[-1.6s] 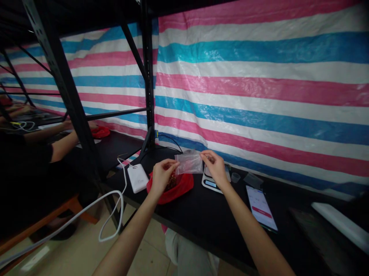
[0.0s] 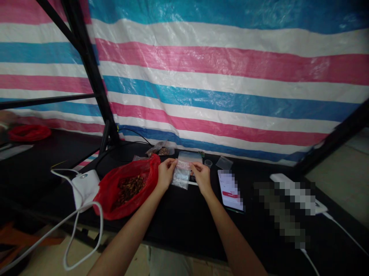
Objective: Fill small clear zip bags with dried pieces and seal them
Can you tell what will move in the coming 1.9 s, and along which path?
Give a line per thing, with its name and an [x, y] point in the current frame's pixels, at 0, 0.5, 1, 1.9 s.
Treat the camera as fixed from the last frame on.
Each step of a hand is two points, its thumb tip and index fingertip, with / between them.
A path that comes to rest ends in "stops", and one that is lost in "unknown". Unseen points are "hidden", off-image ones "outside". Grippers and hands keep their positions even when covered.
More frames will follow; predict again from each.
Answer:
small clear zip bag: [182, 175] [182, 178] [185, 178] [186, 182]
left hand: [177, 161]/[178, 162] [181, 162]/[180, 163] [184, 164]/[184, 166] [186, 168]/[185, 175]
right hand: [190, 163]/[189, 166] [187, 165]/[186, 168] [188, 165]/[186, 167] [186, 167]/[183, 171]

